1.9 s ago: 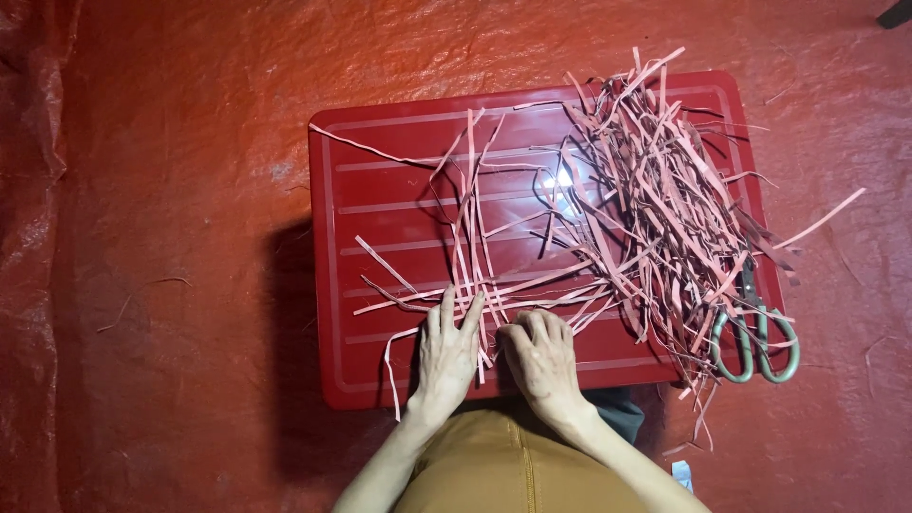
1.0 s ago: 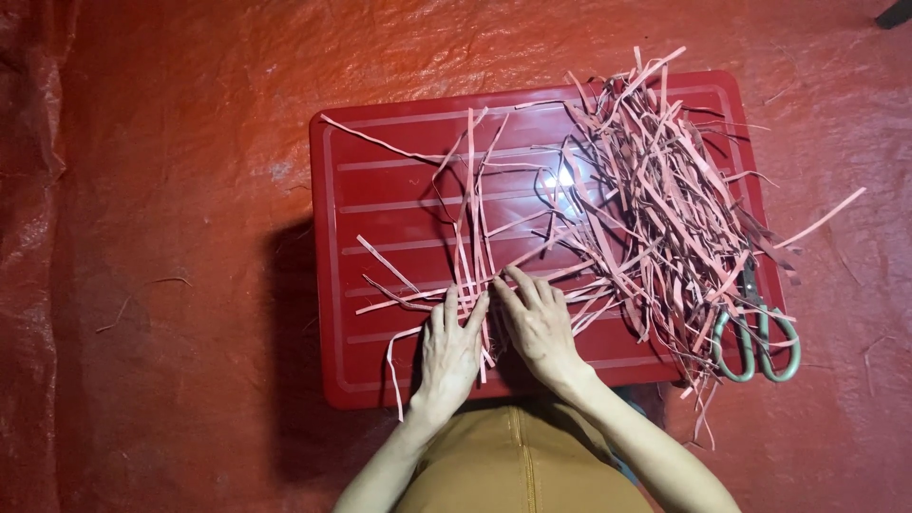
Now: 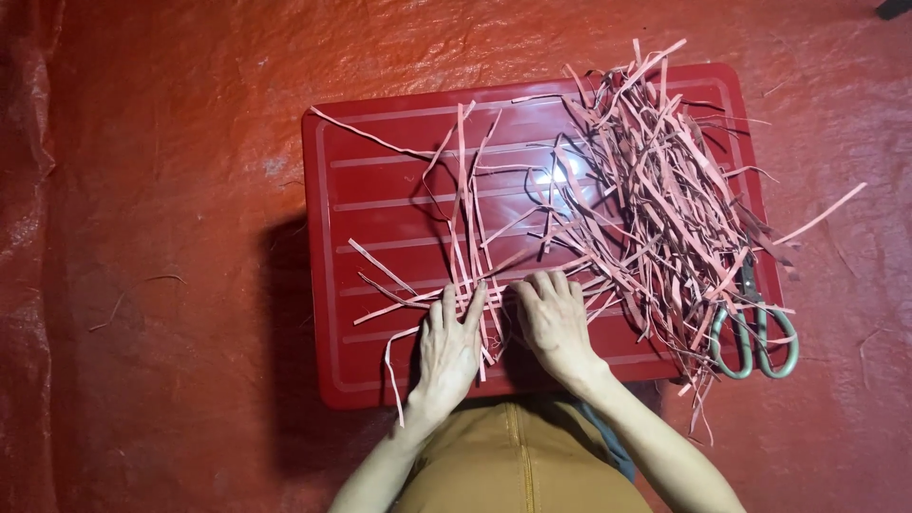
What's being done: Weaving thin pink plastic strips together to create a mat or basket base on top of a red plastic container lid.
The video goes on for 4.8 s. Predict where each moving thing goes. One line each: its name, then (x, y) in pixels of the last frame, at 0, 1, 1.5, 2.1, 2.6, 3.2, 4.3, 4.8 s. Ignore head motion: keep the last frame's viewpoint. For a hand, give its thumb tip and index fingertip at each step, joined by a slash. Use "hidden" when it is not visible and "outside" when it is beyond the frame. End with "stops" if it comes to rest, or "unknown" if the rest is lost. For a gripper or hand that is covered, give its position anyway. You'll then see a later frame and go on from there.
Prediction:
left hand: (473, 329)/(482, 285) (470, 336)/(491, 305) (470, 335)/(491, 306) (471, 336)/(488, 312) (472, 333)/(495, 294) (470, 334)/(496, 293) (474, 338)/(488, 312) (472, 337)/(492, 302)
right hand: (522, 302)/(517, 290) (488, 255)/(498, 248) (499, 251)/(501, 201) (496, 300)/(498, 290) (531, 256)/(513, 211) (576, 232)/(569, 223) (508, 296)/(487, 275) (518, 269)/(503, 242)

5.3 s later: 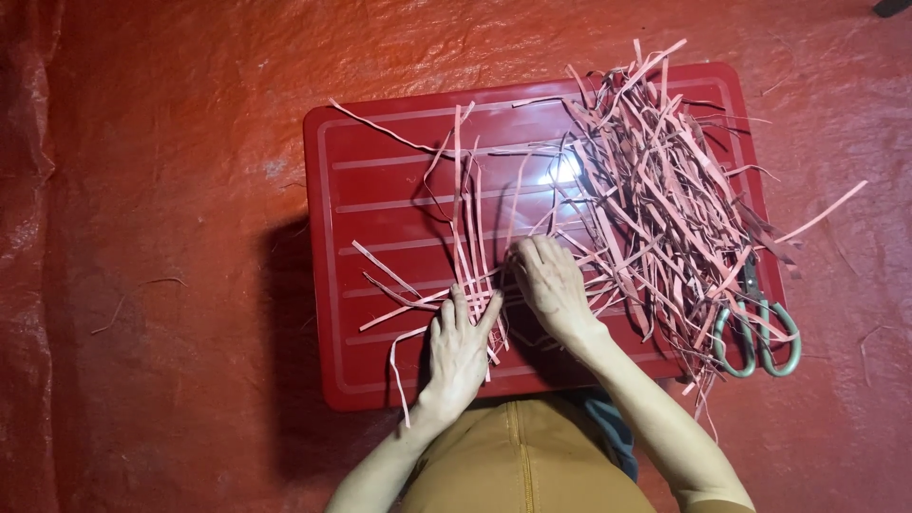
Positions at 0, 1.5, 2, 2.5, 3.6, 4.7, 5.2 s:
left hand: (473, 335)/(497, 296) (477, 336)/(495, 297) (478, 325)/(472, 285) (479, 325)/(472, 287) (472, 321)/(471, 288) stops
right hand: (518, 271)/(520, 257) (512, 310)/(497, 282) (507, 310)/(493, 271) (509, 306)/(489, 285) stops

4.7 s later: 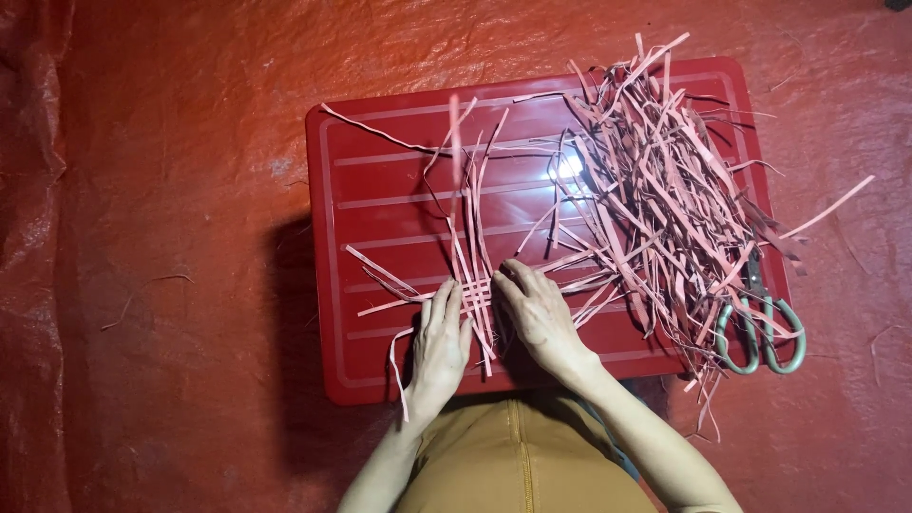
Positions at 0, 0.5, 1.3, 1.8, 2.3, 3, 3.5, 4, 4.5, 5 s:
right hand: (506, 303)/(497, 277) (505, 302)/(494, 278) (501, 309)/(505, 301) (496, 308)/(499, 303) (501, 301)/(492, 284) stops

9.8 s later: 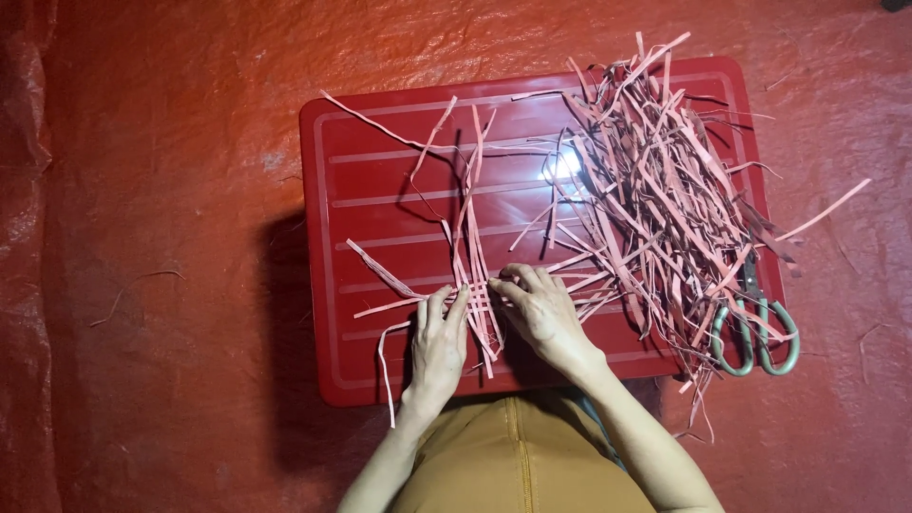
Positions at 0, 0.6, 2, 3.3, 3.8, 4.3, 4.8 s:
right hand: (507, 313)/(496, 292) (506, 309)/(495, 287) (506, 295)/(504, 289) (494, 299)/(488, 284) (496, 298)/(493, 291) (503, 304)/(490, 287) (497, 299)/(487, 289)

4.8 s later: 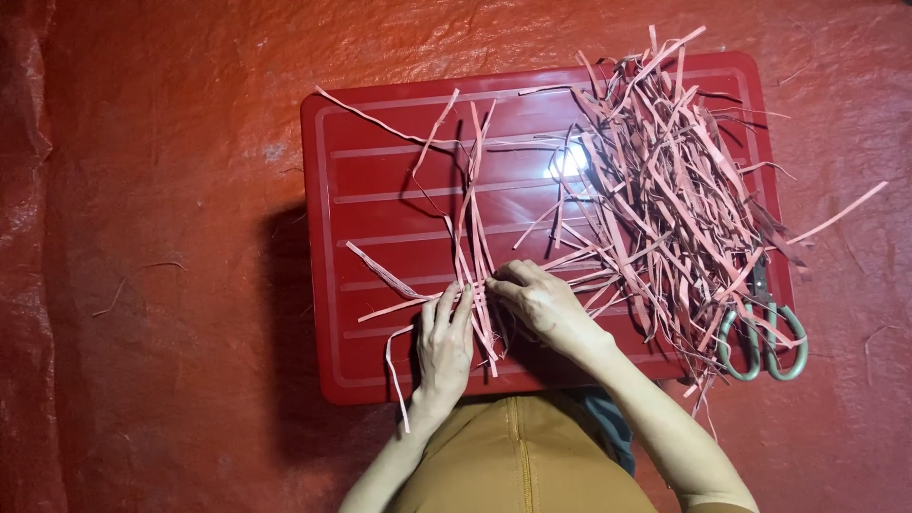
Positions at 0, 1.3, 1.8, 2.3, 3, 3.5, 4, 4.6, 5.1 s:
right hand: (500, 300)/(490, 289) (480, 339)/(479, 292) (480, 338)/(479, 293) (479, 336)/(480, 292) (485, 333)/(480, 295) (558, 305)/(540, 262) (512, 311)/(512, 295) (515, 319)/(512, 293) (502, 316)/(504, 296)

